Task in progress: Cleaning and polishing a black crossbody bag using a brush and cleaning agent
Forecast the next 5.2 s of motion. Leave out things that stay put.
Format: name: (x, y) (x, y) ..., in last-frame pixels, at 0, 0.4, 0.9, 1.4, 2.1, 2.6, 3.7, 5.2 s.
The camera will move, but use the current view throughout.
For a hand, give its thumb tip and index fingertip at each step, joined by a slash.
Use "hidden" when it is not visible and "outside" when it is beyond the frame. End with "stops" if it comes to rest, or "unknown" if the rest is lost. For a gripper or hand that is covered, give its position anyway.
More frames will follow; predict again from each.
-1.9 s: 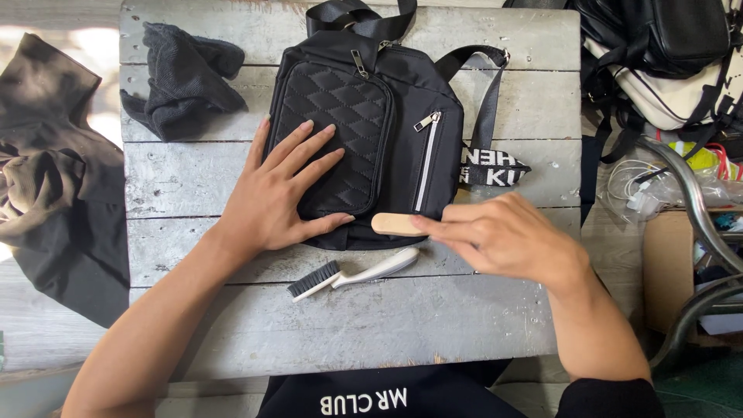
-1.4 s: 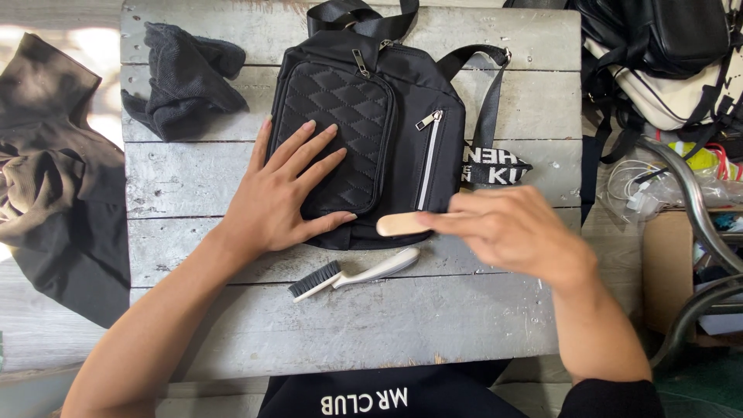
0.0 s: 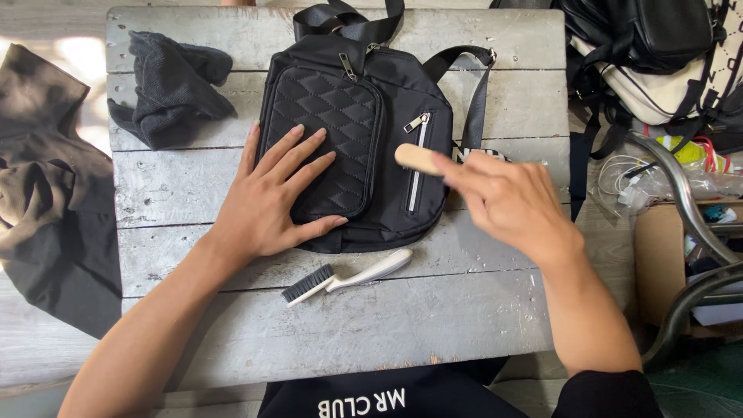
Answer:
wooden brush with black bristles: (425, 161) (413, 198) (423, 162) (426, 161) (421, 172) (420, 178) (423, 180) (436, 94)
right hand: (461, 174)/(425, 153) (450, 208)/(414, 193) (454, 180)/(429, 155) (474, 170)/(432, 152) (476, 177)/(426, 165) (472, 174)/(424, 171) (485, 177)/(428, 170) (484, 118)/(449, 94)

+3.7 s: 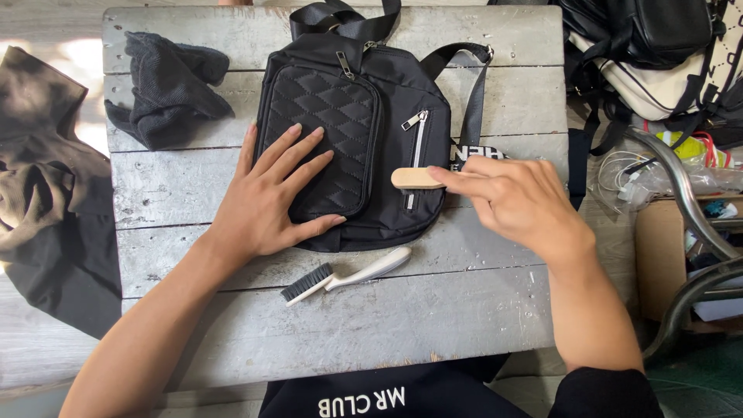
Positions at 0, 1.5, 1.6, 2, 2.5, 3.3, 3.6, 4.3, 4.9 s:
wooden brush with black bristles: (421, 179) (434, 92) (429, 110) (419, 187) (438, 102) (409, 200) (404, 198) (371, 191) (392, 165)
right hand: (483, 175)/(426, 169) (482, 116)/(446, 92) (471, 126)/(442, 107) (453, 194)/(426, 179) (466, 127)/(454, 100) (445, 205)/(425, 192) (429, 220)/(405, 198) (400, 207)/(384, 191) (415, 186)/(399, 158)

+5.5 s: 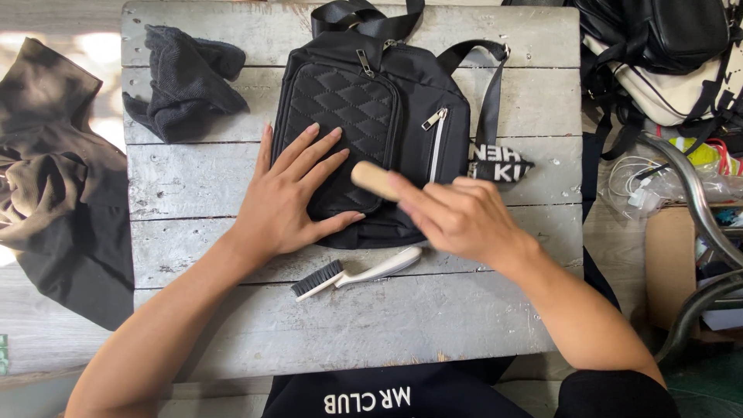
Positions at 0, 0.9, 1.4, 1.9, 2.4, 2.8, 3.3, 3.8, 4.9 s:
wooden brush with black bristles: (381, 182) (383, 176) (422, 139) (372, 187) (356, 205) (350, 205) (388, 129) (329, 141) (394, 92)
black crossbody bag with quilted pocket: (374, 142) (383, 131) (392, 131) (397, 130) stops
left hand: (359, 216)/(348, 151) (369, 218)/(320, 128) (371, 223)/(322, 129) (367, 245)/(315, 118) (368, 244)/(311, 121) (367, 245)/(313, 121) (359, 232)/(301, 118) (358, 228)/(294, 115) (360, 229)/(293, 112)
right hand: (408, 203)/(389, 182) (417, 191)/(395, 175) (445, 160)/(429, 136) (402, 207)/(385, 191) (387, 216)/(364, 203) (382, 216)/(357, 203) (410, 147)/(394, 115) (356, 168)/(326, 125) (422, 112)/(403, 83)

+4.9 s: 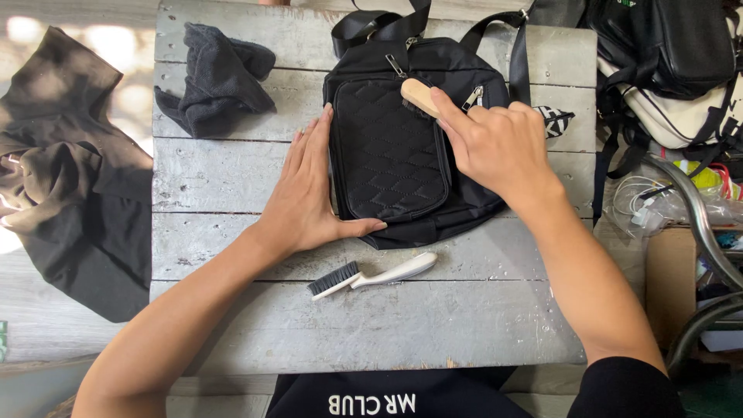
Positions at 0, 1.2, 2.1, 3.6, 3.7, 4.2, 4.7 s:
wooden brush with black bristles: (425, 100) (386, 222) (289, 135) (298, 147) stops
white plastic brush with gray bristles: (374, 278) (374, 278) (370, 282) (388, 161) (390, 133) (418, 202) (419, 106)
left hand: (384, 230)/(328, 113) (376, 220)/(387, 196) (297, 150)/(270, 145) (389, 230)/(335, 125) stops
right hand: (448, 121)/(433, 91) (401, 247)/(396, 212) (380, 294)/(386, 279) (398, 184)/(379, 158) (405, 153)/(386, 129) (435, 218)/(411, 201) (427, 135)/(415, 106)

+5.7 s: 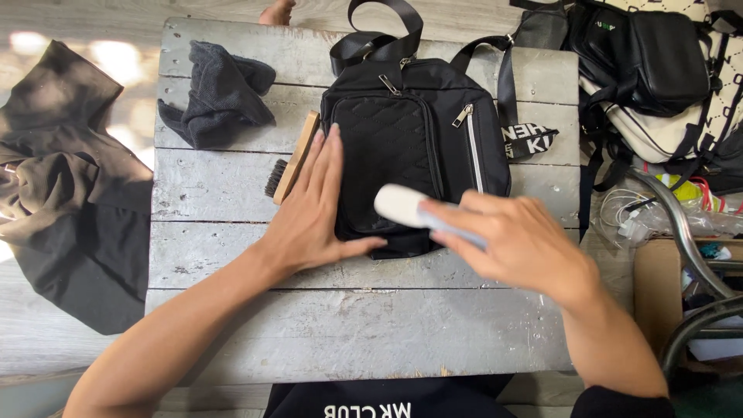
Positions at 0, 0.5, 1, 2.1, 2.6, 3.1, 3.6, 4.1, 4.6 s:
wooden brush with black bristles: (296, 159) (296, 159) (296, 159) (393, 241) (463, 169) (400, 153) (361, 149) (355, 147) (401, 171)
white plastic brush with gray bristles: (426, 215) (382, 266) (380, 296) stops
left hand: (385, 245)/(339, 138) (369, 258)/(370, 244) (377, 316)/(360, 286) (376, 242)/(384, 231) (372, 212)/(367, 152) (375, 229)/(342, 134) (374, 233)/(327, 127) (375, 233)/(317, 122) (379, 239)/(323, 124)
right hand: (443, 239)/(419, 202) (400, 275)/(393, 262) (395, 296)/(395, 291) (409, 233)/(406, 220) (462, 181)/(479, 186) (408, 174)/(407, 142) (382, 167)/(365, 138) (376, 170)/(359, 138) (422, 190)/(409, 159)

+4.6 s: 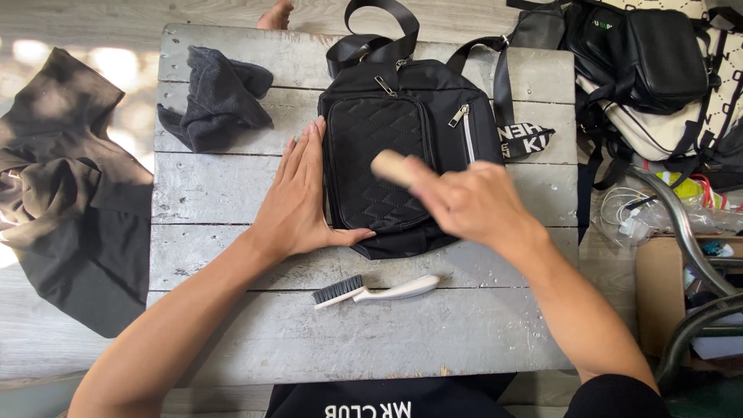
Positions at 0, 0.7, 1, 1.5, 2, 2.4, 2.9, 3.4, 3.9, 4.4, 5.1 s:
wooden brush with black bristles: (398, 171) (413, 200) (357, 219) (430, 155) (353, 98) (366, 199) (357, 221) (441, 179) (356, 220) (413, 114) (378, 107)
right hand: (418, 189)/(404, 159) (437, 225)/(413, 197) (383, 235)/(360, 210) (450, 174)/(431, 149) (370, 119)/(358, 88) (390, 214)/(361, 189) (383, 233)/(356, 212) (460, 200)/(442, 173) (384, 234)/(358, 211) (430, 131)/(417, 108) (394, 136)/(379, 101)

